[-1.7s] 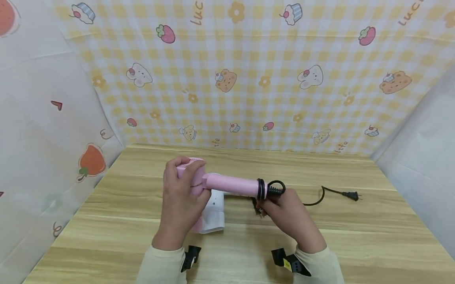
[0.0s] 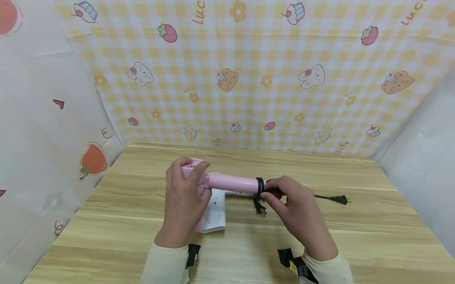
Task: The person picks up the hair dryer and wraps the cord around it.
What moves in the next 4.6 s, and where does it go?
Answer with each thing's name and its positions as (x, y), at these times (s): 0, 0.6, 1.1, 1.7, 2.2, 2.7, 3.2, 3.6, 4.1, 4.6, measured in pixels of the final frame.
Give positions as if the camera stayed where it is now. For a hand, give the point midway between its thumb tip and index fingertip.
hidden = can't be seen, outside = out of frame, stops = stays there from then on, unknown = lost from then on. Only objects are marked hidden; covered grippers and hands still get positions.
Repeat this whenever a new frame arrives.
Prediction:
right hand: (262, 196) (267, 189) (270, 188) (276, 191) (266, 192) (260, 202) (254, 209) (260, 208) (264, 196) (270, 186)

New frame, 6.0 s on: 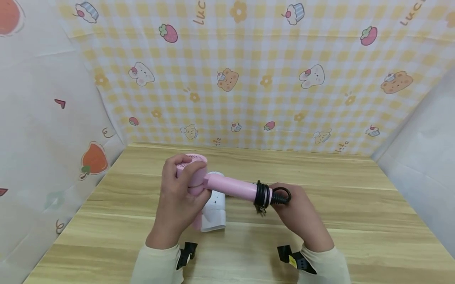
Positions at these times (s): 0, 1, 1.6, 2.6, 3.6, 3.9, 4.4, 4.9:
left hand: (201, 178) (202, 175) (208, 178) (209, 182) (205, 178) (203, 175) (199, 173) (203, 176)
right hand: (263, 199) (257, 207) (264, 191) (277, 184) (263, 202) (251, 199) (250, 207) (254, 207)

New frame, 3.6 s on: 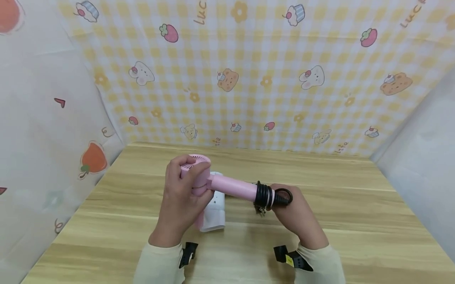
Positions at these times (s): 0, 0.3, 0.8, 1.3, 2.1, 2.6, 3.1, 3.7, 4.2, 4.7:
pink hair dryer with black cord: (222, 184) (220, 180) (214, 176) (219, 179) (223, 190) (223, 194) (227, 198) (221, 188) (222, 181) (220, 177)
left hand: (205, 178) (203, 175) (199, 173) (203, 176) (208, 183) (210, 187) (214, 190) (208, 182) (208, 177) (206, 174)
right hand: (263, 202) (251, 200) (249, 208) (254, 207) (266, 194) (264, 198) (264, 205) (254, 198) (258, 192) (248, 194)

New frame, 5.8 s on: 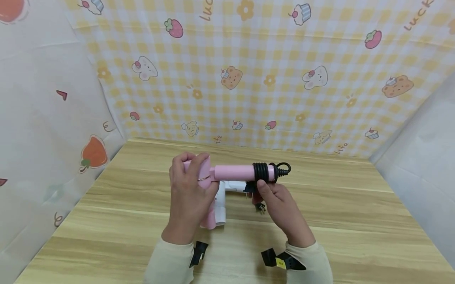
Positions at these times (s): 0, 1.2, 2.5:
pink hair dryer with black cord: (224, 173) (249, 181) (256, 199)
left hand: (209, 170) (237, 178) (246, 202)
right hand: (252, 191) (275, 195) (277, 212)

